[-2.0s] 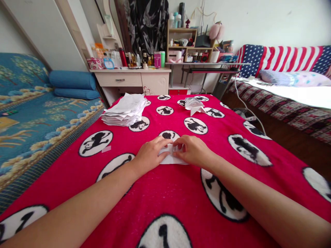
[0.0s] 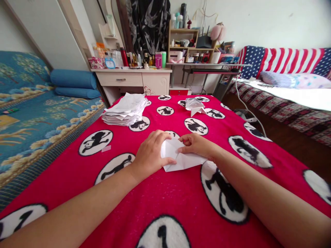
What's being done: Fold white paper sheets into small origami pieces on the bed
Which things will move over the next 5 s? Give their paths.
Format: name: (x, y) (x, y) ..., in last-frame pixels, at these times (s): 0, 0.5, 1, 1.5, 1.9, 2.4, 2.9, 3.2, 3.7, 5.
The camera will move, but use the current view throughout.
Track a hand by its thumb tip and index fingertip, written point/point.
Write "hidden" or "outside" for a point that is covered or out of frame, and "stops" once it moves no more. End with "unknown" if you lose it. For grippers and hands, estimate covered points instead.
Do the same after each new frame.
white folded paper sheet: (178, 155) (180, 152) (180, 151) (178, 152) (179, 153) (178, 153) (176, 153) (178, 155) (177, 153) (176, 147)
left hand: (175, 160)/(171, 139) (159, 142)/(164, 146) (176, 161)/(174, 160) (175, 160)/(178, 159) (175, 161)/(178, 159) (174, 160)/(175, 160) (175, 161)/(175, 154) (174, 161)/(179, 153) (175, 160)/(172, 156) (175, 161)/(176, 151)
right hand: (177, 151)/(175, 147) (179, 147)/(178, 142) (182, 140)/(181, 139) (184, 147)/(184, 142) (181, 145)/(180, 141) (181, 148)/(178, 147) (180, 154)/(179, 154) (182, 151)/(182, 154) (182, 153)/(184, 145) (188, 149)/(184, 153)

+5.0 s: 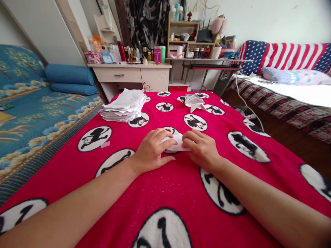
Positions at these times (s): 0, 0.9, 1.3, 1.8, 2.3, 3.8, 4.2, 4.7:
white folded paper sheet: (176, 143) (173, 143) (176, 142) (181, 143) (172, 141) (176, 151) (173, 151) (175, 145)
left hand: (175, 156)/(176, 146) (162, 140)/(164, 136) (162, 139)/(167, 139) (172, 148)/(174, 144) (171, 138)/(168, 140) (176, 147)/(176, 146) (172, 149)/(173, 147) (166, 143)/(168, 128)
right hand: (188, 144)/(184, 148) (186, 146)/(187, 140) (185, 145)/(187, 142) (180, 143)/(184, 145) (181, 139)/(182, 140) (179, 149)/(181, 152) (176, 150)/(179, 150) (186, 144)/(186, 133)

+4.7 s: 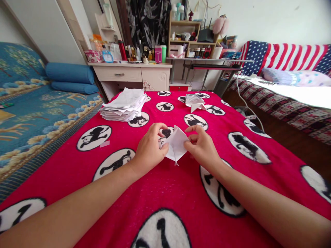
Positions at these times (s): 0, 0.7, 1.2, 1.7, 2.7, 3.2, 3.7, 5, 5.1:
white folded paper sheet: (175, 145) (178, 145) (173, 149) (175, 151) (173, 151) (171, 151) (173, 153) (171, 151) (170, 151)
left hand: (166, 143)/(168, 128) (174, 145)/(172, 147) (169, 144)/(168, 142) (172, 150)/(174, 140) (174, 144)/(171, 144) (169, 140)/(167, 140) (174, 145)/(173, 146) (172, 148)/(169, 144) (172, 150)/(171, 145)
right hand: (186, 144)/(186, 133) (186, 147)/(185, 145) (179, 142)/(180, 143) (177, 143)/(178, 144) (177, 139)/(181, 148) (175, 141)/(181, 149) (174, 142)/(184, 150) (175, 148)/(175, 145) (174, 149)/(174, 146)

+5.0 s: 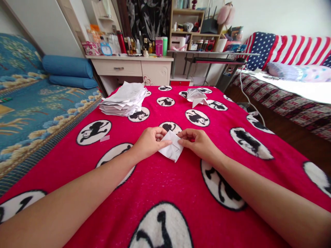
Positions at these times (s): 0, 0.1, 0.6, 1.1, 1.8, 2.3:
white folded paper sheet: (172, 146) (171, 146) (172, 149) (172, 149) (174, 150) (173, 157)
left hand: (173, 143)/(170, 139) (173, 145)/(172, 139) (173, 145)/(171, 144) (169, 148)/(168, 146) (173, 144)/(171, 145) (175, 141)/(173, 143)
right hand: (176, 142)/(176, 140) (175, 144)/(175, 141) (174, 143)/(175, 141) (180, 145)/(174, 145) (177, 141)/(179, 147) (175, 144)/(182, 152)

